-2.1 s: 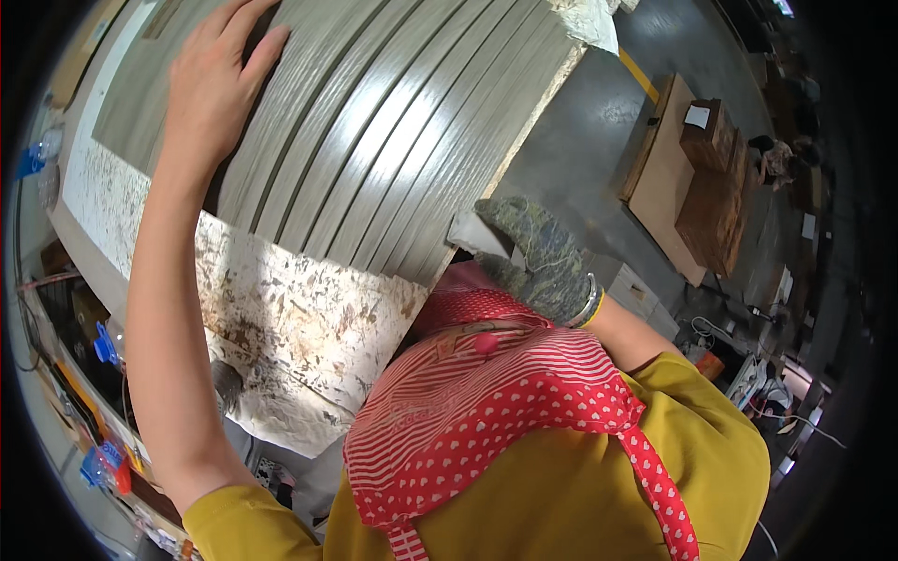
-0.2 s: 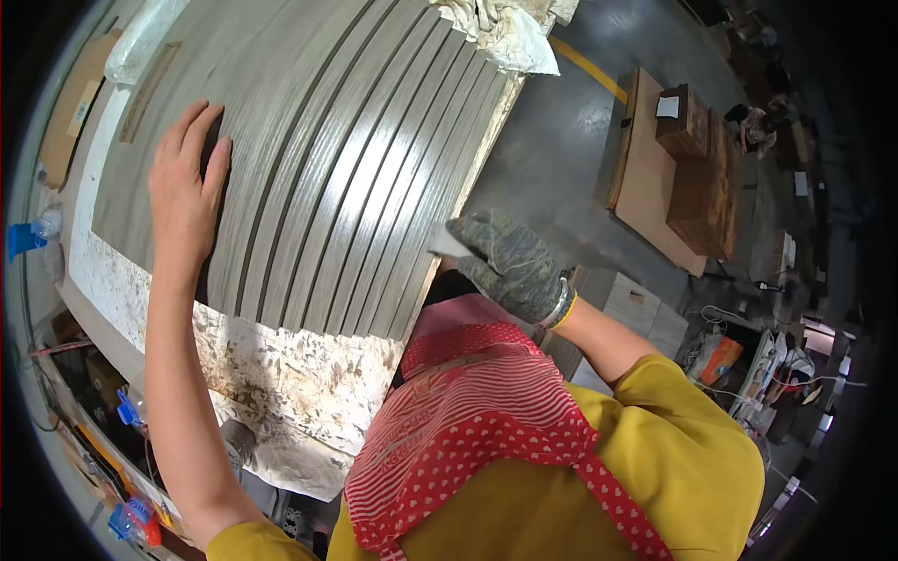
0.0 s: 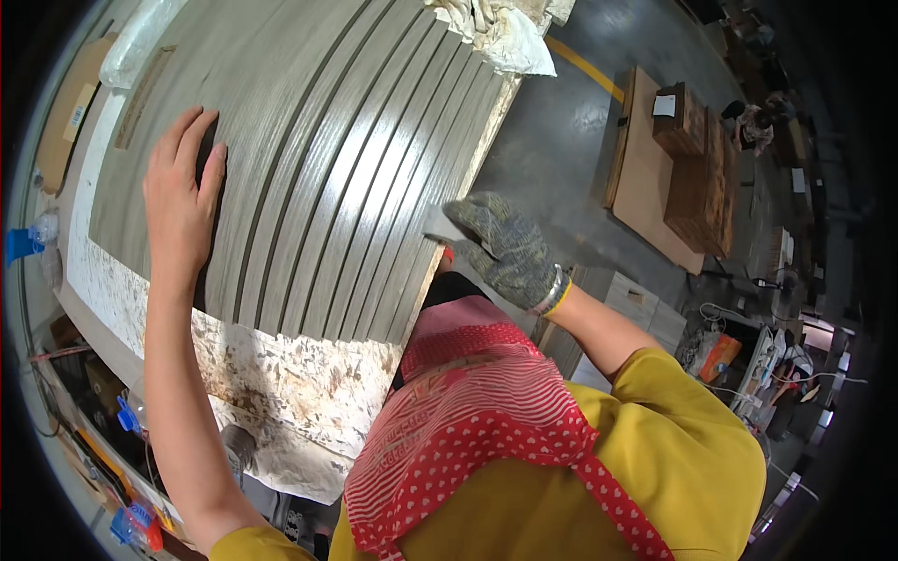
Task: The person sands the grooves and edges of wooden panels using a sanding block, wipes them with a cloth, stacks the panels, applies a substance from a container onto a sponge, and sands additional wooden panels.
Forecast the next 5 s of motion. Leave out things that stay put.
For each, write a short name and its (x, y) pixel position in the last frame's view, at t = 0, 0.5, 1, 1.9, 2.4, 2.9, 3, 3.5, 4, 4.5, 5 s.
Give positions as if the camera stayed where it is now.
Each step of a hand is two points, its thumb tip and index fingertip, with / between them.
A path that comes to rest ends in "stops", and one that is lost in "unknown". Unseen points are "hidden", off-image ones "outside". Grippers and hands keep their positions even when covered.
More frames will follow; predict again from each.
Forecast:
small grey sanding block: (443, 224) (450, 197) (470, 182) (475, 151) (486, 138) (481, 130) (488, 125) (490, 121) (487, 99) (497, 82) (510, 81)
right hand: (460, 245)/(454, 207) (470, 217)/(464, 176) (484, 202)/(480, 165) (490, 172)/(485, 133) (498, 157)/(495, 124) (495, 145)/(492, 114) (497, 141)/(495, 111) (499, 132)/(500, 104) (499, 116)/(501, 89) (508, 97)/(514, 74) (517, 92)/(521, 72)

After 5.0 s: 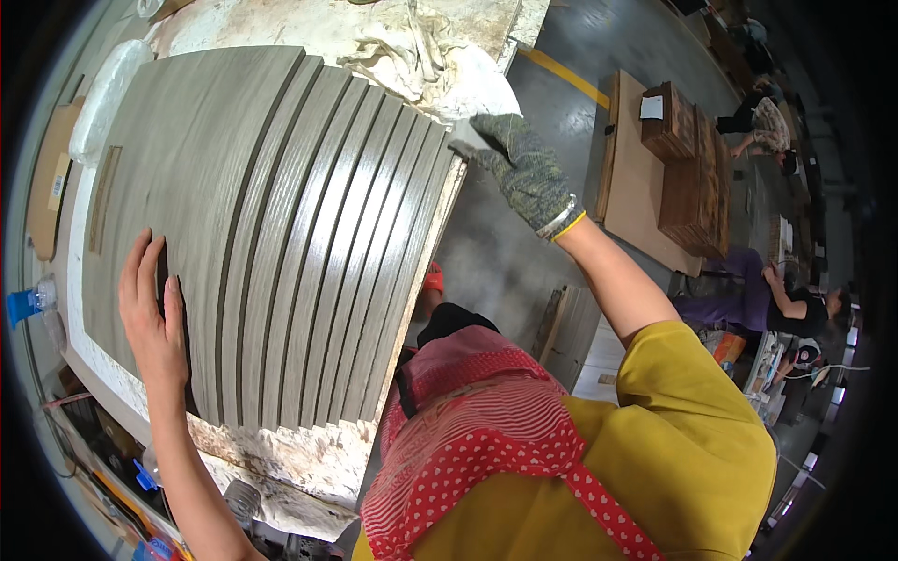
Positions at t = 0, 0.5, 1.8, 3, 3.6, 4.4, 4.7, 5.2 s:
small grey sanding block: (466, 139) (469, 139) (390, 367) (352, 456) (316, 485) (281, 512) stops
stained white cloth: (446, 73) (446, 73) (446, 73) (446, 73) (446, 73) (446, 73) (459, 89) (526, 151)
right hand: (474, 153)/(479, 125) (473, 150)/(482, 123) (408, 382)/(397, 348) (372, 473)/(356, 435) (275, 506)/(264, 491) (514, 248)/(516, 212) (468, 92)/(503, 43) (551, 170)/(563, 128)

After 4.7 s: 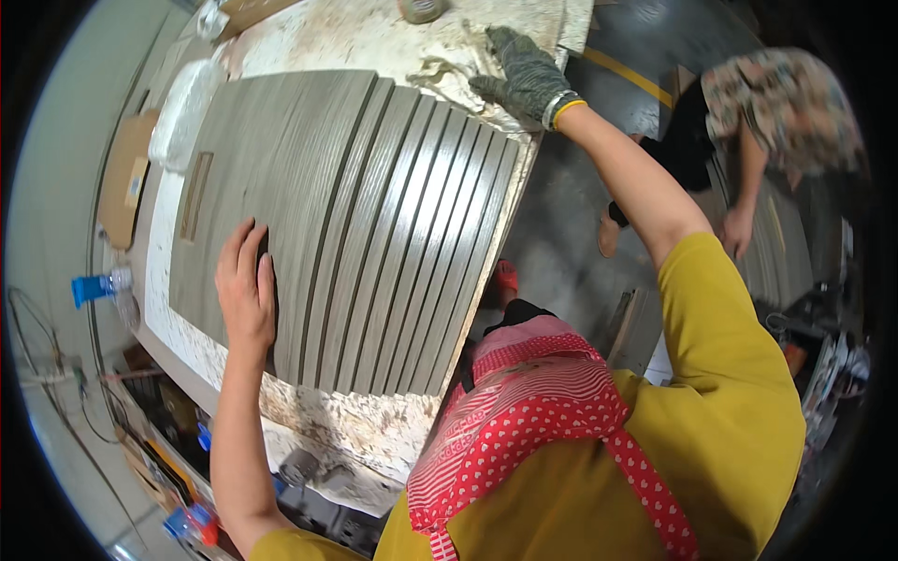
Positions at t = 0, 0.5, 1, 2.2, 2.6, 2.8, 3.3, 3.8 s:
stained white cloth: (470, 77) (521, 97) (453, 189) (435, 185) (421, 372) (419, 285) (419, 358) (403, 391)
left hand: (261, 259)/(258, 230) (258, 251)/(253, 224) (259, 244)/(252, 217) (262, 229)/(257, 207) stops
right hand: (476, 76)/(489, 31) (546, 104)/(545, 69) (475, 230)/(443, 220) (452, 200)/(420, 181) (440, 391)/(425, 383) (424, 322)/(416, 302) (423, 370)/(425, 362) (418, 401)/(405, 383)

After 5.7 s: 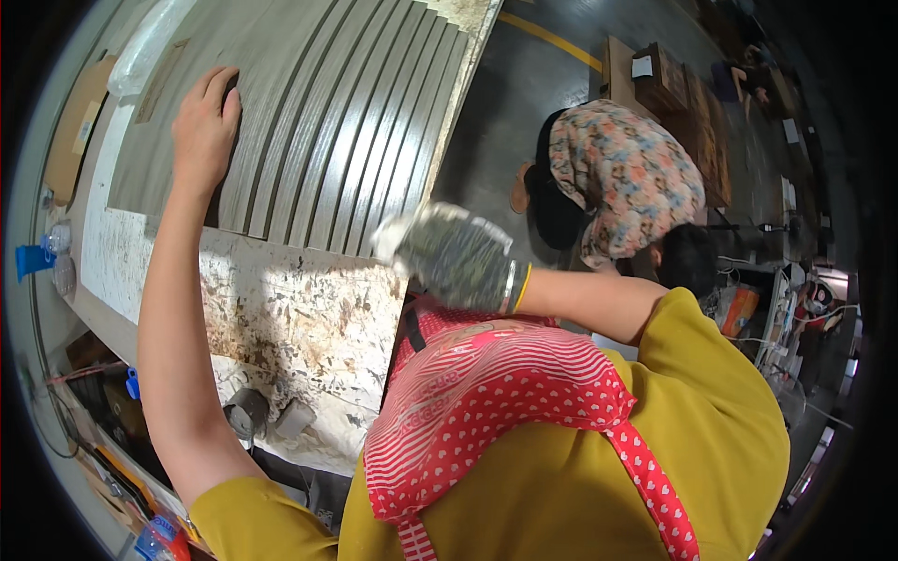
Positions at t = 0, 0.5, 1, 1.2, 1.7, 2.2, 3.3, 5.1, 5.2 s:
stained white cloth: (396, 241) (404, 198) (370, 245) (369, 232) (416, 169) (504, 187) outside outside outside
stack of grey wooden panels: (290, 119) (290, 119) (290, 119) (290, 119) (290, 119) (290, 119) (290, 119) (322, 123) (331, 122)
left hand: (233, 89)/(233, 67) (226, 94)/(226, 71) (197, 103)/(200, 82) (205, 96)/(205, 75) (203, 93)/(201, 74) (217, 103)/(221, 79) (225, 133)/(225, 101) (181, 126)/(192, 134) (189, 123)/(198, 131)
right hand: (418, 250)/(396, 235) (407, 211)/(398, 197) (382, 259)/(379, 239) (384, 268)/(383, 254) (420, 216)/(422, 203) (509, 194)/(507, 176) outside (465, 128)/(462, 125) (451, 135)/(449, 132)

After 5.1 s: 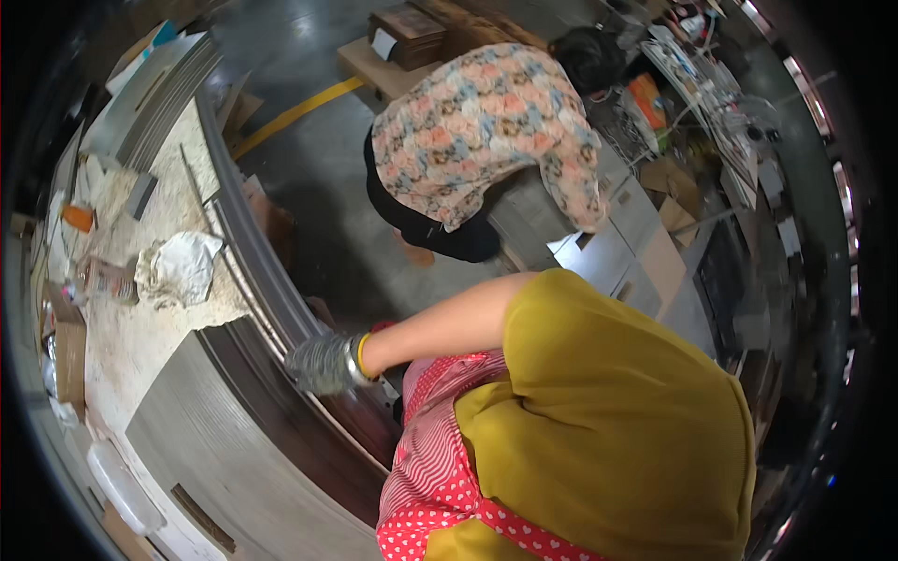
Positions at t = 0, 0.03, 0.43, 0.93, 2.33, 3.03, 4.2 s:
stack of grey wooden panels: (260, 456) (261, 445) (243, 438) (259, 474) (257, 465) (258, 448) (268, 460)
left hand: (217, 528)/(219, 516) (216, 522)/(219, 511) (234, 516)/(235, 507) outside/(300, 553) (253, 558)/(247, 529) (251, 556)/(242, 526) (337, 531)/(331, 517)
right hand: (313, 381)/(310, 377) (314, 385)/(311, 381) (298, 387)/(293, 382) (224, 391)/(224, 390) (179, 413)/(181, 411) (169, 394)/(186, 399) (245, 364)/(221, 369)

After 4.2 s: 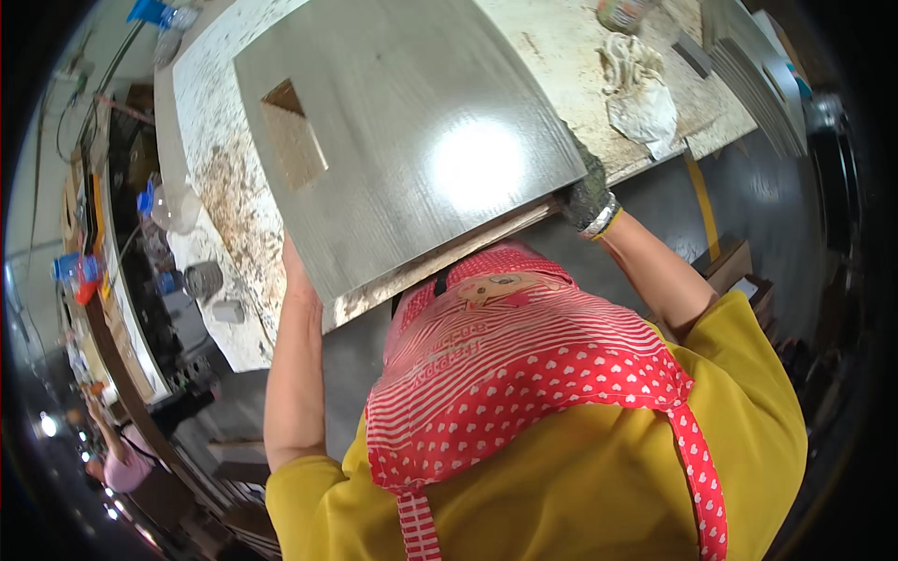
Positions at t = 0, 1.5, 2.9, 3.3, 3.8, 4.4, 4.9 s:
stack of grey wooden panels: (404, 140) (401, 108) stops
left hand: (299, 213)/(316, 202) (357, 258)/(294, 216) (348, 250)/(319, 229) (352, 249)/(315, 226) (359, 249)/(324, 235) (355, 244)/(328, 229) (359, 253)/(320, 237)
right hand: (549, 159)/(543, 120) (544, 164)/(560, 128) (542, 164)/(545, 135) (539, 165)/(543, 142) (529, 172)/(542, 141) (529, 178)/(540, 145) (528, 185)/(535, 146)

